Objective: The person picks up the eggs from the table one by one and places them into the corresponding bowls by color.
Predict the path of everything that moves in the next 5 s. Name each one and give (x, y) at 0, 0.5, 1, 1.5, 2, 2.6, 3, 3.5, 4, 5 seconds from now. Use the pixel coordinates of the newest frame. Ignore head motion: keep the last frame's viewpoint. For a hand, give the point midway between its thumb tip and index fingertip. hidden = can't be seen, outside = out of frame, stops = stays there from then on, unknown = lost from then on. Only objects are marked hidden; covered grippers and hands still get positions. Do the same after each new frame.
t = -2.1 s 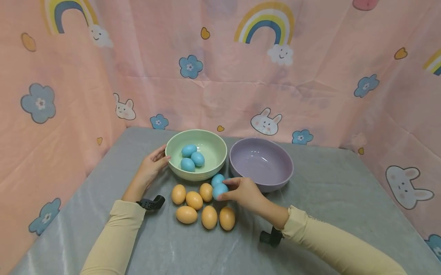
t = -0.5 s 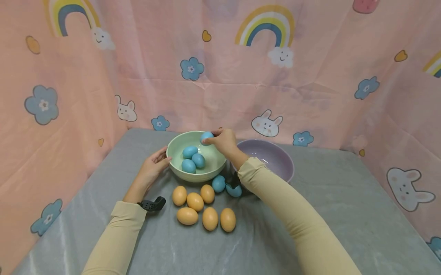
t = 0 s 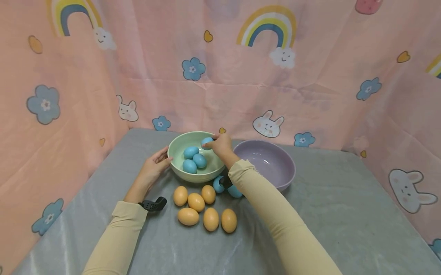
blue egg: (207, 143) (206, 147) (204, 150) (204, 152) (200, 151) (204, 152) stops
right hand: (213, 141) (213, 146) (210, 149) (210, 150) (209, 149) (211, 161) (223, 178) (233, 192) (236, 204) (234, 216)

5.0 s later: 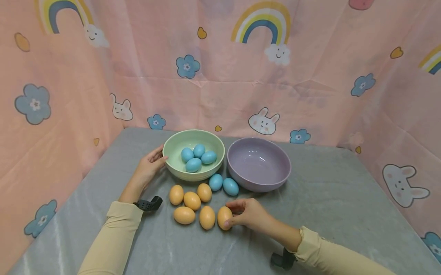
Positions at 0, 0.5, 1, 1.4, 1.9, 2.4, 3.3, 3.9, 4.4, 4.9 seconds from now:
orange egg: (225, 218) (224, 218) (225, 214) (228, 196) (238, 172) (249, 159) (248, 157) (245, 161) (245, 162) (245, 167)
right hand: (230, 214) (229, 213) (231, 209) (233, 192) (244, 166) (254, 154) (254, 153) (251, 157) stops

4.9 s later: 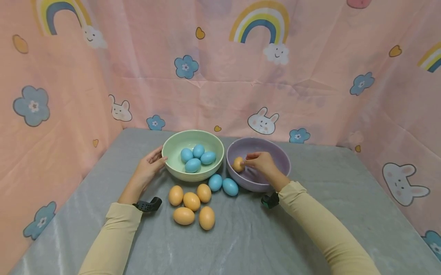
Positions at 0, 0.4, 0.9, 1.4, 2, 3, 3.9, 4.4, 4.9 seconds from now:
orange egg: (207, 218) (207, 218) (207, 218) (207, 218) (207, 218) (206, 218) (205, 218) (208, 213) (218, 192)
right hand: (250, 159) (251, 157) (247, 165) (234, 182) (223, 202) (213, 214) (211, 214) (214, 209) (224, 188)

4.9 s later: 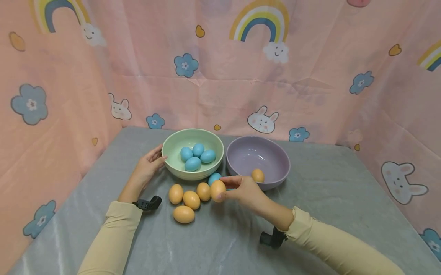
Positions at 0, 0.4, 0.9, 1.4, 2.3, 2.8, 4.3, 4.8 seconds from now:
orange egg: (218, 191) (224, 177) (237, 161) (248, 154) (249, 158) (249, 159) (255, 163) (255, 163)
right hand: (224, 187) (230, 173) (244, 158) (256, 151) (258, 156) (256, 158) (242, 154) (219, 174)

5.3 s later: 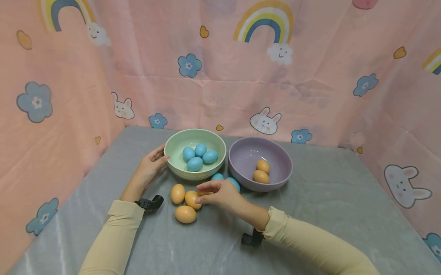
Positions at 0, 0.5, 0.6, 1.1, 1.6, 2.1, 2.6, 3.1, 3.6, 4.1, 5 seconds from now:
orange egg: (185, 214) (185, 214) (185, 214) (185, 214) (183, 218) (183, 218) (184, 216) (202, 197) (224, 181) (236, 170) (247, 161)
right hand: (203, 193) (194, 201) (193, 202) (189, 212) (186, 219) (186, 220) (189, 216) (208, 196) (230, 179) (241, 169) (253, 158)

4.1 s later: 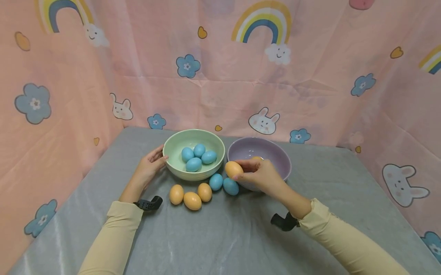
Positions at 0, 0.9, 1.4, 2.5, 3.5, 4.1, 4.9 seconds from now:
orange egg: (234, 170) (245, 161) (245, 161) (244, 167) stops
right hand: (239, 169) (251, 158) (250, 159) (249, 166) (244, 163) (230, 170) (210, 190)

